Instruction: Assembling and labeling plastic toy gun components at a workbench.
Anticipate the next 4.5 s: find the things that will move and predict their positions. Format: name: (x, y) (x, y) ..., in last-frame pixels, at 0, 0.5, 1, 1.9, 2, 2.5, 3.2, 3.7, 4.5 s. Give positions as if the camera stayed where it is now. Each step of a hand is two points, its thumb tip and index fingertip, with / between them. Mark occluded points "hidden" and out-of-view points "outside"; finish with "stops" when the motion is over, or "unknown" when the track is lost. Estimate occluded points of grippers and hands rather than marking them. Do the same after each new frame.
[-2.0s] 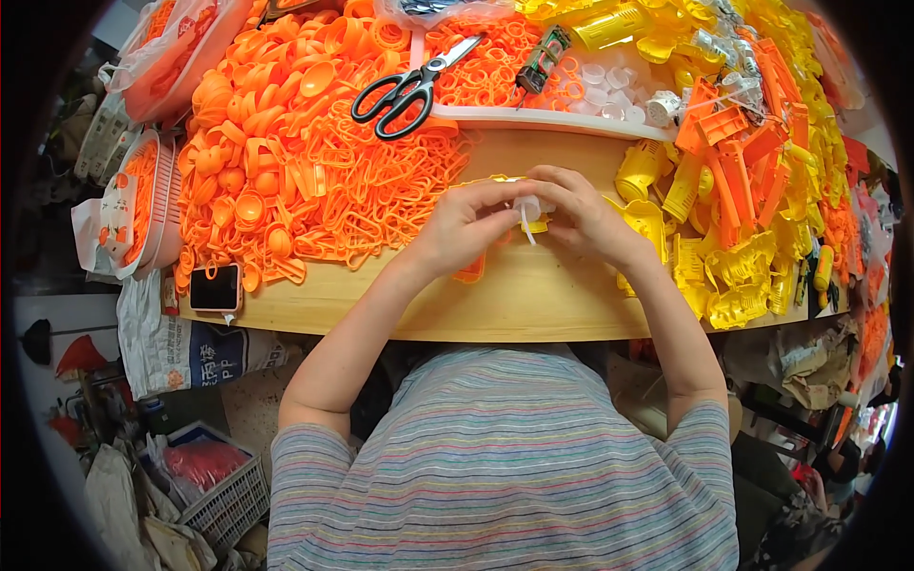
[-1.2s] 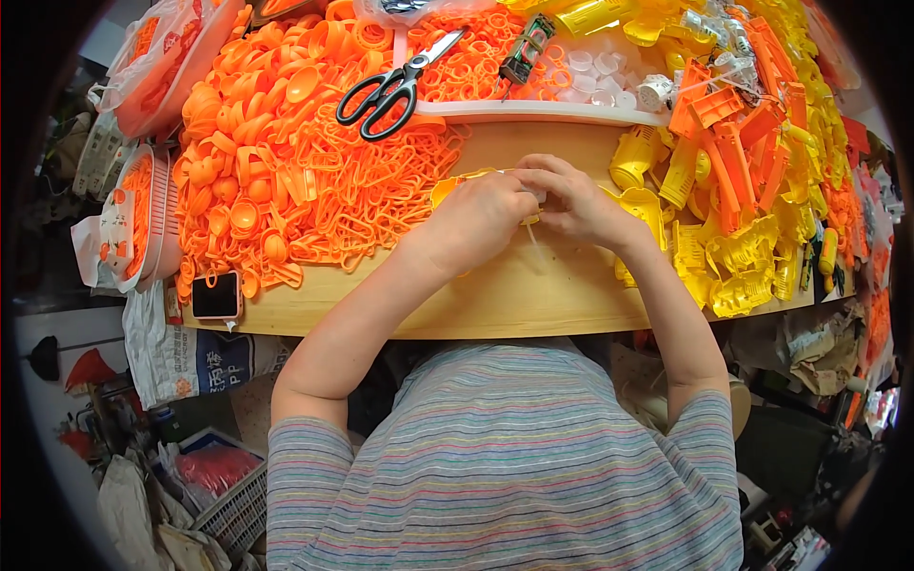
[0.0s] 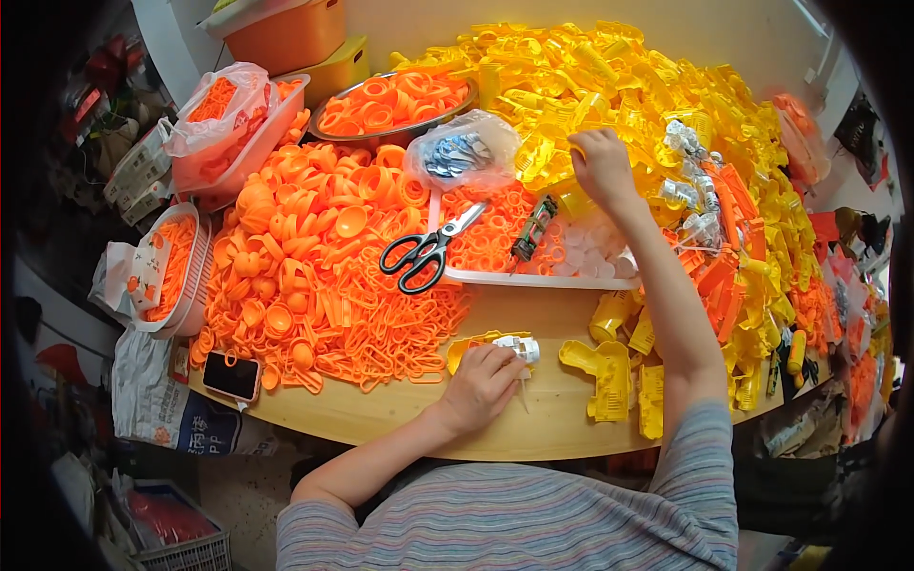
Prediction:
yellow toy gun half with motor, tube and orange trigger: (496, 350) (499, 350) (490, 362) (491, 376) (490, 377) (491, 376) (529, 365) (530, 371) (513, 372)
yellow toy gun cover shell: hidden (569, 134) (512, 292) (507, 353) (507, 353) (507, 353) (522, 387) (520, 394) (499, 394)
left hand: (515, 382)/(523, 365) (513, 381)/(527, 366) (505, 330)/(476, 276) (495, 375)/(492, 331) (496, 376)/(492, 332) (494, 376)/(492, 332) (503, 401)/(510, 366) (500, 410)/(501, 367) (489, 414)/(479, 370)
right hand: (575, 148)/(572, 139) (606, 143)/(606, 149) (523, 345)/(516, 344) (554, 371)/(546, 361) (553, 371)/(545, 361) (551, 369)/(542, 360) (517, 406)/(547, 353) (512, 413)/(548, 363) (528, 413)/(531, 362)

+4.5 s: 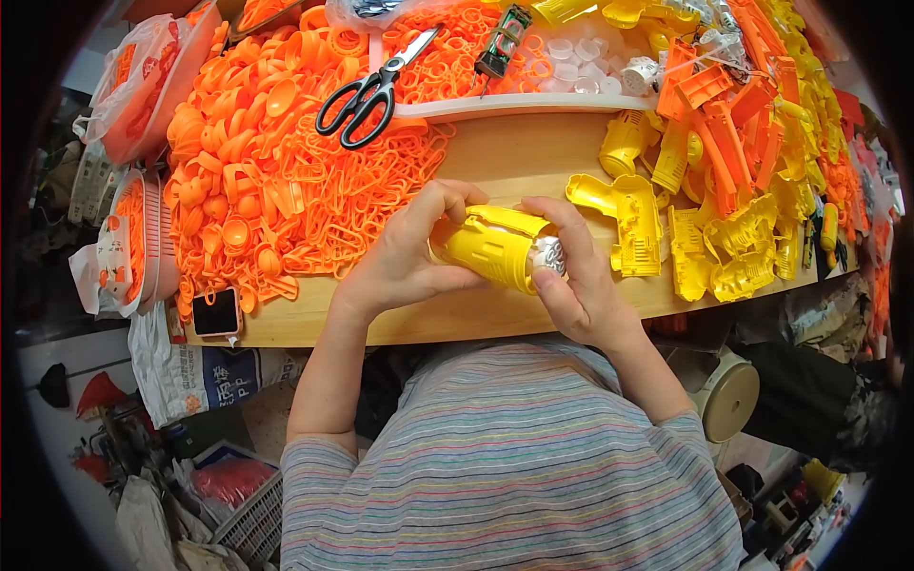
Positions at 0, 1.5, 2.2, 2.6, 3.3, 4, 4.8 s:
yellow toy gun half with motor, tube and orange trigger: (507, 218) (539, 237) (539, 237) (538, 247) (526, 248) (490, 251) (536, 230)
yellow toy gun cover shell: (493, 251) (536, 269) (536, 269) (536, 282) (520, 271) (515, 246) (542, 258)
left hand: (486, 280)/(462, 222) (507, 287)/(495, 235) (514, 255)/(513, 232) (514, 280)/(510, 253) (443, 182)/(492, 207) (418, 191)/(451, 202) (460, 186)/(467, 193)
right hand: (535, 274)/(530, 202) (520, 292)/(557, 224) (525, 296)/(561, 223) (524, 319)/(556, 233) (512, 306)/(565, 242) (550, 228)/(510, 243) (533, 278)/(561, 206)

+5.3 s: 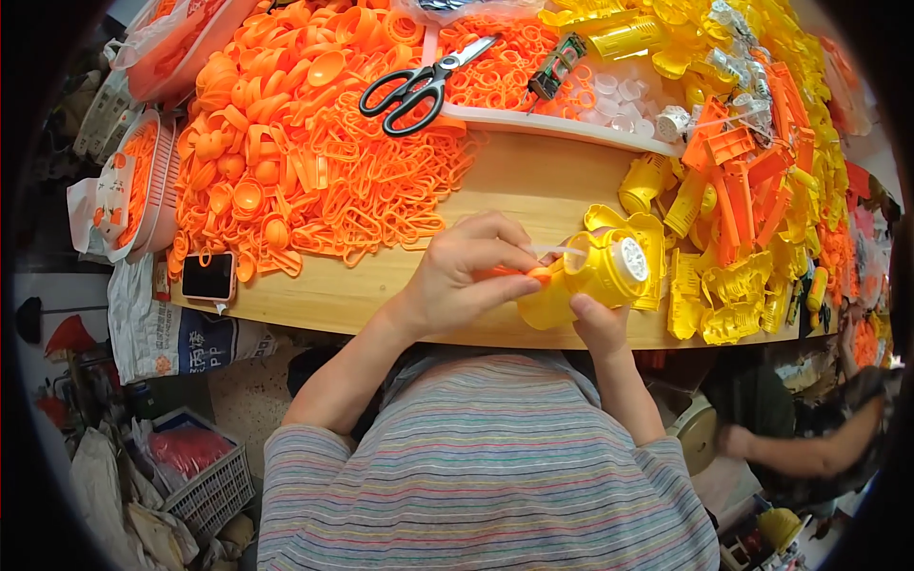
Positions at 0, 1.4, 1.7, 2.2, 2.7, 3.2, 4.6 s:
yellow toy gun half with motor, tube and orange trigger: (586, 253) (567, 258) (567, 274) (551, 272) (583, 268) (570, 243) (608, 257)
yellow toy gun cover shell: (578, 284) (568, 285) (569, 303) (549, 297) (577, 295) (573, 268) (621, 273)
left hand: (533, 287)/(540, 268) (471, 197)/(502, 222) (468, 190)/(494, 229) (444, 216)/(475, 238) (541, 277)/(551, 249) (486, 197)/(496, 220) (407, 106)/(412, 96)
right hand: (572, 304)/(584, 231) (566, 299)/(608, 238) (554, 323)/(612, 255) (541, 330)/(591, 249) (559, 315)/(605, 246) (553, 283)/(580, 222) (612, 270)/(642, 228)

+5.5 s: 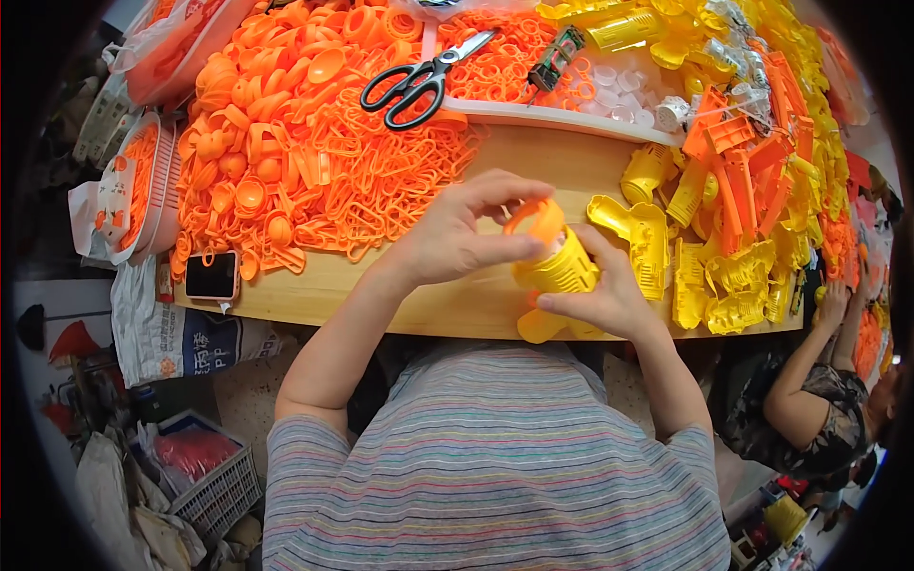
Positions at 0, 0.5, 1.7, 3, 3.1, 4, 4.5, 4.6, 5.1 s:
yellow toy gun half with motor, tube and orange trigger: (548, 280) (513, 294) (508, 331) (499, 236) (501, 237) (482, 271) (471, 286) (469, 288) (492, 244)
yellow toy gun cover shell: (564, 271) (525, 288) (517, 326) (513, 249) (515, 251) (493, 273) (481, 287) (478, 289) (478, 261)
orange muzzle ring: (536, 224) (502, 237) hidden hidden hidden hidden hidden hidden hidden
left hand: (527, 242)/(541, 189) (530, 244)/(526, 234) (512, 290)/(540, 268) (343, 67)/(338, 63) (336, 62)/(332, 58) (531, 197)/(505, 210) (512, 215)/(486, 228) (502, 213)/(481, 228) (461, 280)/(474, 231)
right hand: (543, 301)/(550, 233) (509, 320)/(512, 252) (500, 359)/(502, 305) (486, 277)/(507, 218) (484, 274)/(509, 216) (454, 278)/(473, 227) (447, 289)/(465, 245) (443, 290)/(461, 247) (471, 284)/(475, 213)

